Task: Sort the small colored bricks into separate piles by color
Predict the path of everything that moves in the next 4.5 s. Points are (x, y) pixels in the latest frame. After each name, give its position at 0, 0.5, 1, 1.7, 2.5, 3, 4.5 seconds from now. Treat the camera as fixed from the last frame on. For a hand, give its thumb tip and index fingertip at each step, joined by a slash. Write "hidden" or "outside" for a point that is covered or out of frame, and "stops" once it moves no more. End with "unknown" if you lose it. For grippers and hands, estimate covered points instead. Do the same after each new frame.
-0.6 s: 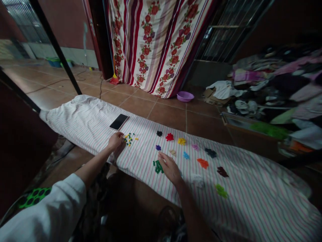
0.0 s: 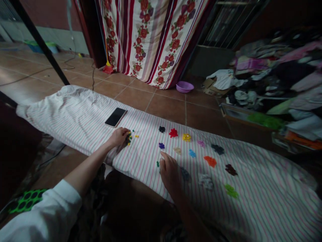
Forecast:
small yellow brick: hidden hidden hidden hidden (136, 137) (126, 133) (123, 133)
left hand: (126, 133)/(129, 133) (132, 129)/(136, 130) (135, 139)/(138, 139) (128, 142)/(132, 135) (133, 139)/(135, 139) (125, 135)/(127, 134) (123, 132)/(122, 134)
right hand: (162, 160)/(159, 153) (162, 158)/(159, 153) (161, 158)/(159, 154) (161, 157)/(159, 153) (163, 157)/(159, 153) (163, 157)/(159, 153) (171, 155)/(166, 151)

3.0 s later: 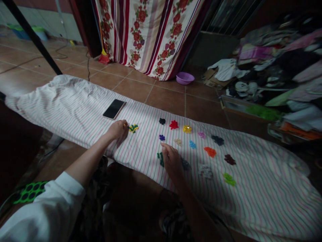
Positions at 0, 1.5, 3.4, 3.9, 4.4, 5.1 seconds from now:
small yellow brick: (126, 125) (123, 125) (186, 127) (192, 129) hidden hidden
left hand: (125, 128)/(127, 126) (123, 124)/(122, 126) (186, 127)/(187, 127) (190, 129)/(191, 129) (181, 126)/(181, 128) (135, 125)/(136, 126)
right hand: (165, 149)/(160, 145) (173, 147)/(167, 143) unknown

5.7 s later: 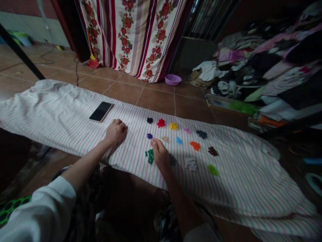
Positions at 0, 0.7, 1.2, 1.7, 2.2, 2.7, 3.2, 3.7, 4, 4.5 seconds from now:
small yellow brick: hidden (137, 127) (169, 126) (179, 128) hidden hidden hidden hidden hidden hidden
left hand: (126, 128)/(125, 130) (138, 127)/(136, 127) (167, 127)/(167, 127) (178, 128)/(178, 129) (179, 129)/(177, 129) (175, 127)/(175, 128) (129, 133)/(126, 126) (119, 136)/(115, 126) (119, 135)/(117, 126) (111, 129)/(114, 125)
right hand: (155, 142)/(151, 140) (155, 143)/(152, 139) (155, 145)/(152, 142) (155, 147)/(153, 143) (156, 149)/(153, 146) (155, 147)/(153, 142) (154, 146)/(151, 141) (153, 144)/(150, 139) (139, 137)/(136, 133) (125, 128)/(123, 126)

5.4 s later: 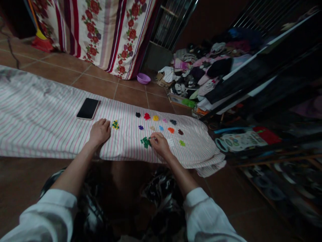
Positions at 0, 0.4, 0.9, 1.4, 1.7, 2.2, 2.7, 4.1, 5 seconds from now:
small dark green brick: hidden hidden hidden hidden hidden hidden (118, 126) (142, 133) (146, 140)
right hand: (151, 139)/(150, 139) (150, 140)/(148, 139) (151, 141)/(148, 135) (151, 140)/(147, 135) (148, 141)/(145, 135) (134, 132)/(129, 129) (120, 129)/(117, 126) (144, 133)/(141, 133) (148, 143)/(146, 140)

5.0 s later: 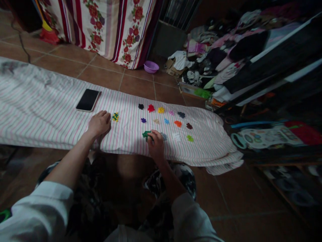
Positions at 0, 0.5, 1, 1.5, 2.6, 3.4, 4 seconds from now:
right hand: (149, 137)/(148, 134) (137, 138)/(142, 128) (140, 133)/(137, 132) (139, 132)/(137, 131) (120, 116)/(114, 114) (119, 116)/(116, 114) (120, 115)/(119, 114)

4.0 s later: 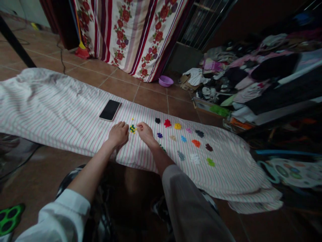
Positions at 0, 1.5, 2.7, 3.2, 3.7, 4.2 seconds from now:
small dark green brick: (137, 126) (163, 135) (165, 148) hidden hidden hidden
right hand: (138, 128)/(137, 127) (164, 137)/(161, 134) (168, 150)/(163, 147) (145, 134)/(139, 131) (135, 126)/(130, 126) (136, 127)/(134, 126)

